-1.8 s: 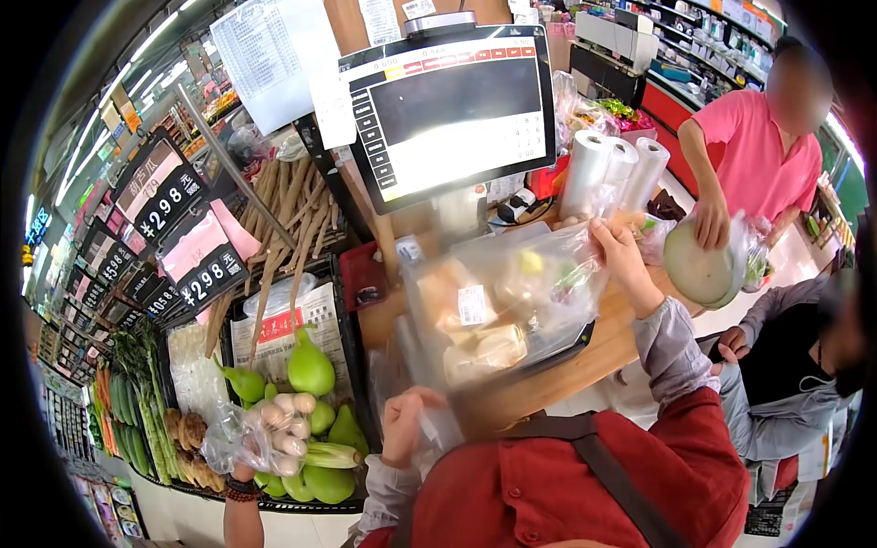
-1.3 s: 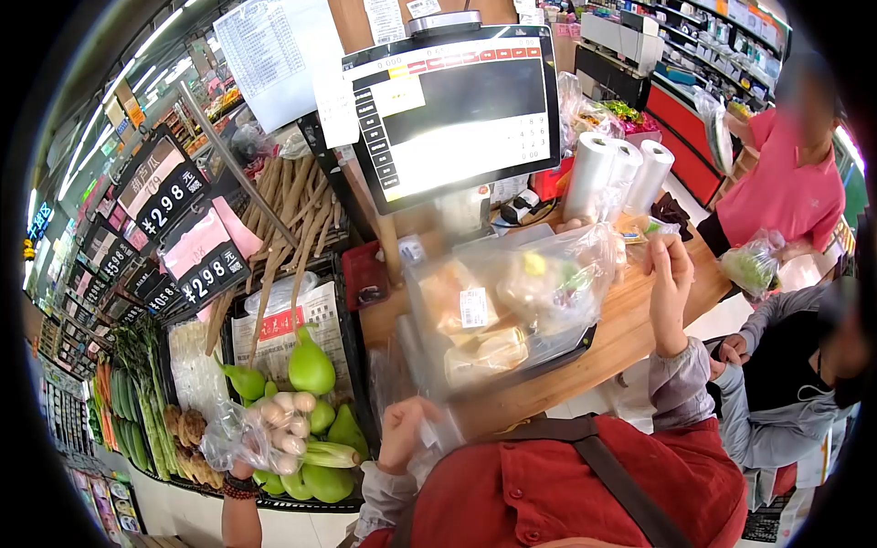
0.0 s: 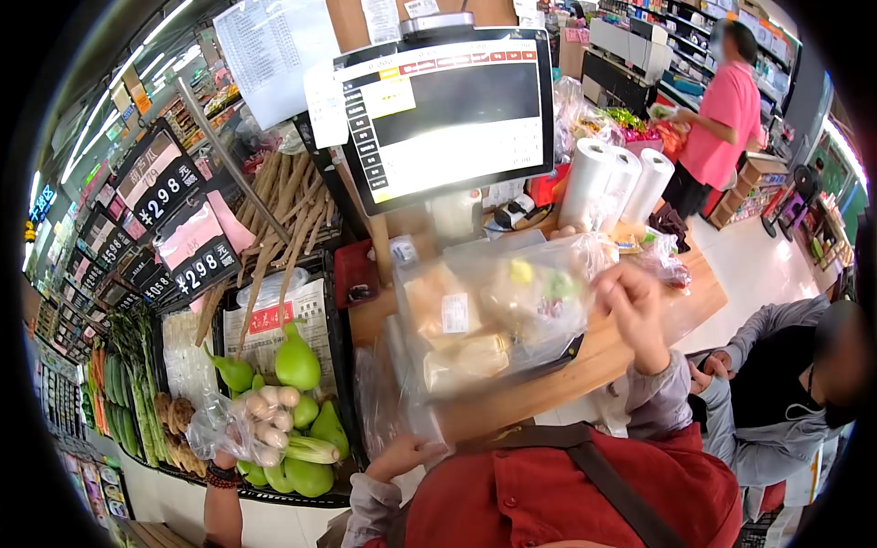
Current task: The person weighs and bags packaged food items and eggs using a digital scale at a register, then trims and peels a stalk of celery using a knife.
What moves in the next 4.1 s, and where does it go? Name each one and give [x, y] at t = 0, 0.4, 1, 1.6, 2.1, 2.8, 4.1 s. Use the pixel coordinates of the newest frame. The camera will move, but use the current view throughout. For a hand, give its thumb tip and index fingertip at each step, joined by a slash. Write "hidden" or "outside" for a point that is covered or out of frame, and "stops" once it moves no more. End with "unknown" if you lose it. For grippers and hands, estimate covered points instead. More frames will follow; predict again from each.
large clear bag of packaged food: [493, 312] [493, 312] [493, 312] [488, 323] [590, 292] [657, 298] [718, 267]
left hand: [442, 448]/[429, 457] [444, 446]/[434, 456] [433, 446]/[433, 450] [422, 426]/[418, 438] [437, 429]/[431, 441] [494, 404]/[503, 418] [505, 474]/[501, 479]
right hand: [602, 283]/[595, 284] [578, 207]/[578, 171] [467, 117]/[468, 94] [551, 227]/[548, 230] [680, 125]/[675, 124] [706, 246]/[703, 244] [597, 232]/[603, 229]

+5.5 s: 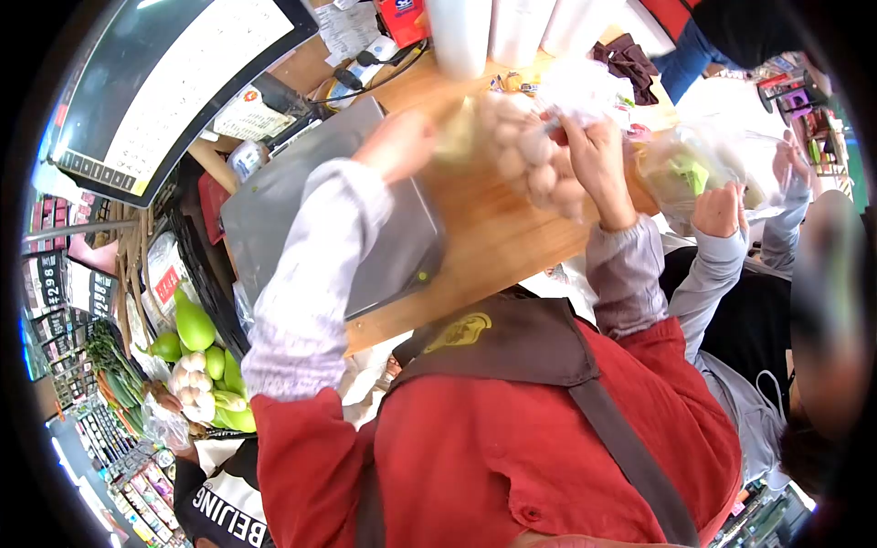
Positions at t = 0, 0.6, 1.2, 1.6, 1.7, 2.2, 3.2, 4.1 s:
clear bag of brown eggs: [545, 153] [546, 196] [525, 180] [530, 167] [533, 163] [525, 174] [532, 184] [532, 184]
orange snack cake packet: hidden [501, 112] [512, 84] [520, 65] [523, 57] [297, 177] [286, 225] [286, 225]
orange snack cake packet: [514, 84] [514, 84] [527, 87] [534, 88] [536, 89] [311, 226] [298, 276] [298, 276]
green-edged bread packet: hidden [614, 81] [614, 81] [614, 81] [614, 81] [614, 81] [599, 78] [587, 89]
left hand: [432, 143]/[428, 138] [482, 131]/[468, 86] [523, 130]/[543, 99] [529, 113]/[536, 85] [516, 105]/[528, 71] [313, 244]/[303, 201] [314, 304]/[281, 238] [298, 334]/[245, 289]
right hand: [561, 112]/[548, 117] [597, 199]/[585, 183] [579, 187]/[575, 171] [580, 161]/[570, 142] [585, 154]/[569, 134] [566, 167]/[550, 140] [627, 76]/[629, 78] [557, 72]/[528, 77]

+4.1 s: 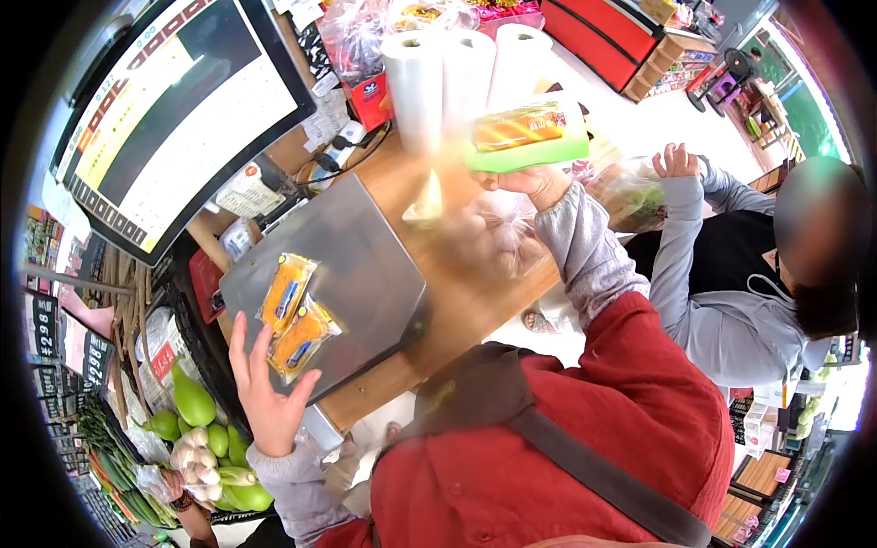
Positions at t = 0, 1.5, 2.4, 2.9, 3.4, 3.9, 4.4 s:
green-edged bread packet: [525, 133] [396, 268] [406, 213] [448, 144] [458, 157] stops
left hand: [316, 371]/[267, 326] [403, 285]/[325, 236] [395, 311]/[334, 272] [333, 401]/[317, 383] [297, 397]/[285, 386] [306, 416]/[296, 405] [288, 461]/[281, 452]
right hand: [501, 126]/[480, 134] [387, 246]/[383, 269] [425, 230]/[407, 189] [455, 150]/[454, 138] [457, 154]/[459, 143] [319, 152]/[317, 151] [208, 279]/[214, 279]

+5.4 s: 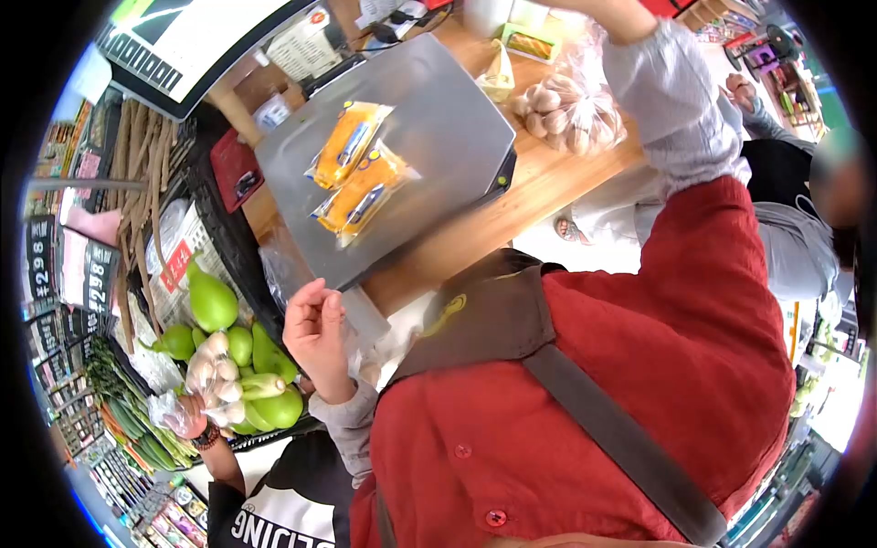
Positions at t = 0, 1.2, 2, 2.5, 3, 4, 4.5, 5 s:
empty clear plastic bag: hidden outside outside [536, 40] [559, 52] [446, 133] [373, 198] [317, 245]

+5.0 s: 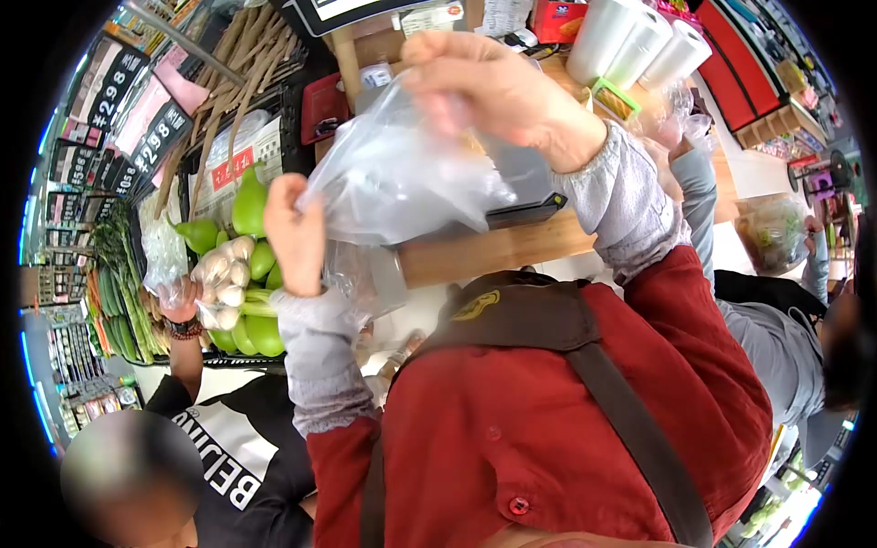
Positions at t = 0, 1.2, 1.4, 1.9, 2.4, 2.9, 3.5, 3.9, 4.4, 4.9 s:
orange snack cake packet: hidden [415, 128] [413, 130] [424, 112] [603, 135] stops
orange snack cake packet: hidden [418, 169] [417, 172] [420, 145] [621, 135] [615, 143] [608, 152] stops
empty clear plastic bag: [397, 175] [312, 274] [311, 283] [338, 286] [491, 303] [607, 142] [652, 126] [643, 125] stops
left hand: [322, 193]/[312, 188] [254, 340]/[222, 338] [250, 357]/[227, 343] [272, 377]/[253, 353] [471, 394]/[468, 387] [652, 177]/[645, 153] [625, 212]/[621, 214] [657, 225]/[654, 225] [561, 281]/[553, 283] [527, 338]/[539, 351]
right hand: [414, 76]/[421, 76] [463, 175]/[444, 139] [465, 174]/[451, 139] [478, 145]/[468, 110] [624, 146]/[627, 124] [688, 144]/[686, 128] [678, 167]/[685, 148] [702, 157]/[711, 138] [651, 208]/[645, 198] [597, 230]/[585, 221]

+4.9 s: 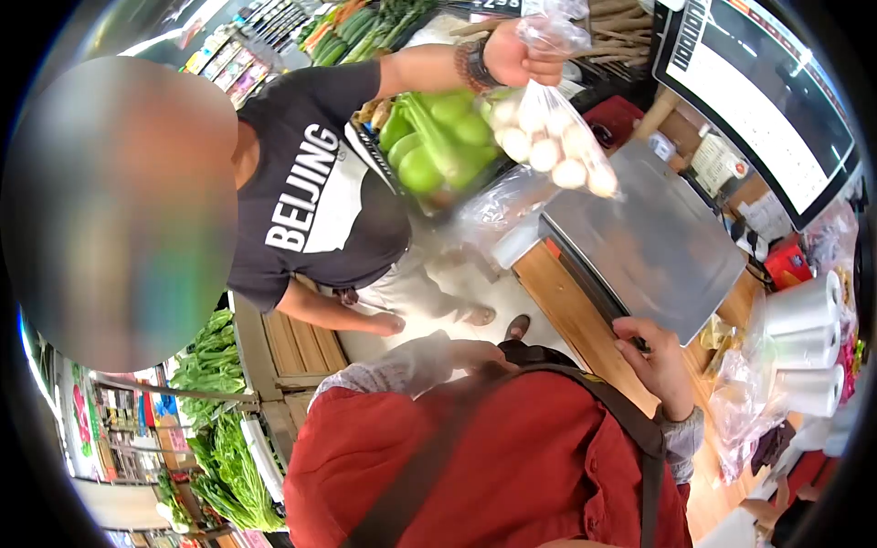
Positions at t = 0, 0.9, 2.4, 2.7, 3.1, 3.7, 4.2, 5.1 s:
clear bag of pale eggs: [551, 137] [551, 137] [551, 137] [551, 137] [551, 137] [551, 137] [624, 173] [618, 139]
left hand: [505, 354]/[499, 374] [489, 289]/[499, 295] [595, 153]/[618, 135] [590, 120]/[639, 103] [505, 138]/[512, 125] [509, 184]/[514, 182] [573, 153]/[573, 127] [622, 168]/[609, 132]
right hand: [622, 343]/[623, 325] [557, 336]/[553, 324] [678, 213]/[673, 203] [698, 58]/[697, 57] outside [727, 182]/[735, 178] [728, 277]/[732, 273] [609, 133]/[620, 137]

